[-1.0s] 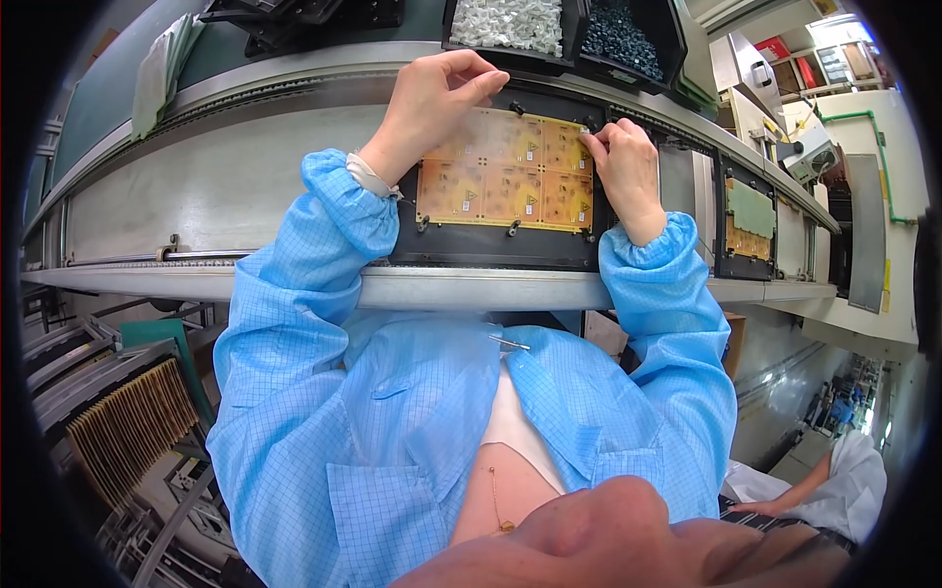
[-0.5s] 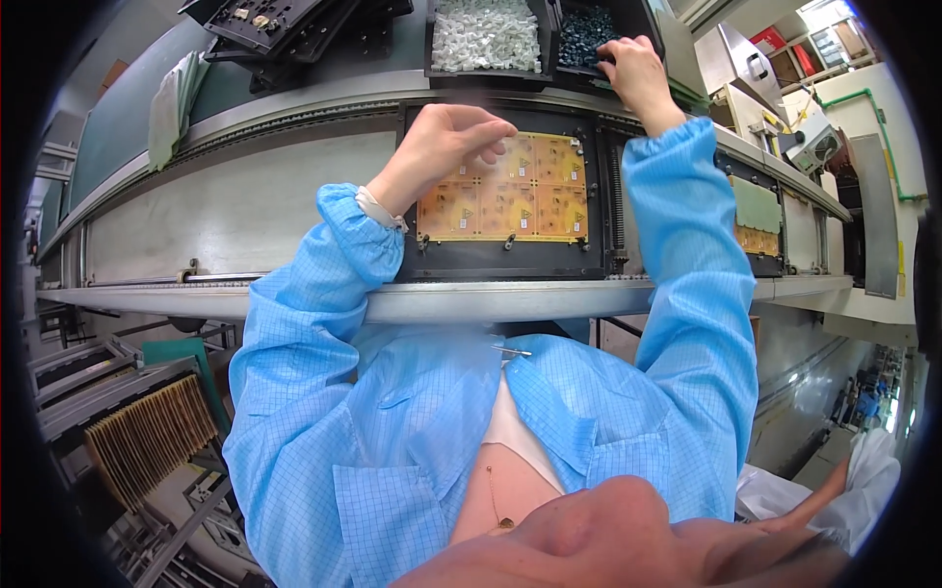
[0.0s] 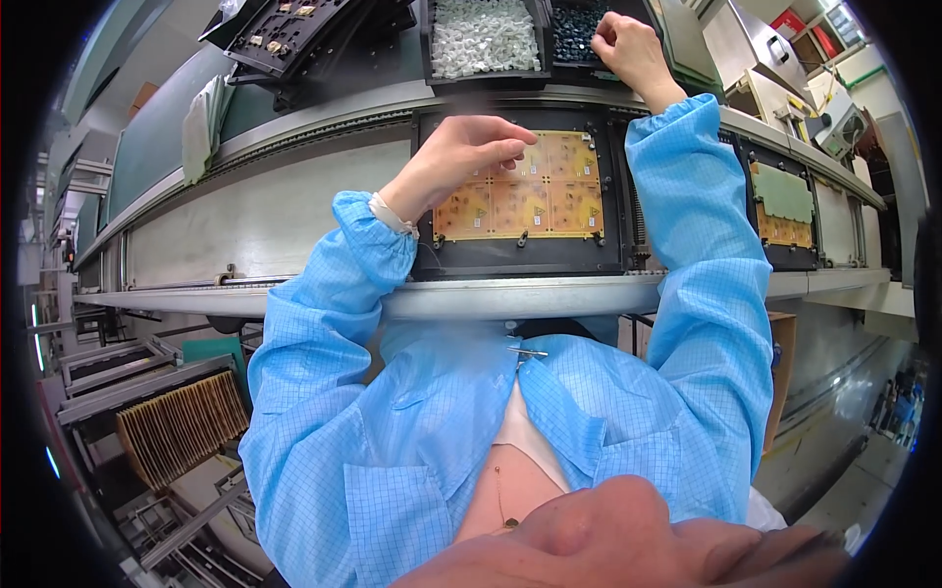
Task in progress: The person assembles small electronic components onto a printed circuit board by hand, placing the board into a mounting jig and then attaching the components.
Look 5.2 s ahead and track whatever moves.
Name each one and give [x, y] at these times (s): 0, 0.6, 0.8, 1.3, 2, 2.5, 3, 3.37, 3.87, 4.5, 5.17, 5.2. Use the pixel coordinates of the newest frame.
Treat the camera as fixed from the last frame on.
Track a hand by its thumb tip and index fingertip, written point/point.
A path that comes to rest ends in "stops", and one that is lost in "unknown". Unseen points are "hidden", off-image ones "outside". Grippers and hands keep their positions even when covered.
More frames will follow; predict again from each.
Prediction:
small white connector: hidden [598, 165] [594, 157] [592, 157] [593, 163] [570, 183] stops
small dark blue component: [598, 40] [624, 134] [616, 127] [610, 124] [616, 127] [556, 149] [601, 168] [589, 175] [572, 186] [620, 175] [587, 184] [586, 185]
small white connector: hidden hidden hidden hidden hidden hidden [500, 36] [536, 158] hidden hidden [522, 143] [516, 141]
left hand: [522, 148]/[530, 143] [579, 162]/[582, 155] [576, 157]/[577, 150] [575, 156]/[573, 149] [572, 149]/[570, 145] [473, 38]/[469, 32] [502, 33]/[499, 32] [529, 158]/[529, 153] [564, 191]/[570, 183] [568, 191]/[574, 183] [511, 147]/[517, 139] [507, 146]/[512, 138]
right hand: [595, 37]/[600, 33] [632, 136]/[622, 132] [624, 129]/[614, 125] [618, 129]/[608, 122] [620, 132]/[611, 128] [570, 150]/[561, 145] [613, 168]/[597, 158] [598, 177]/[587, 161] [578, 188]/[574, 174] [627, 182]/[620, 169] [598, 189]/[593, 180] [597, 189]/[593, 181]

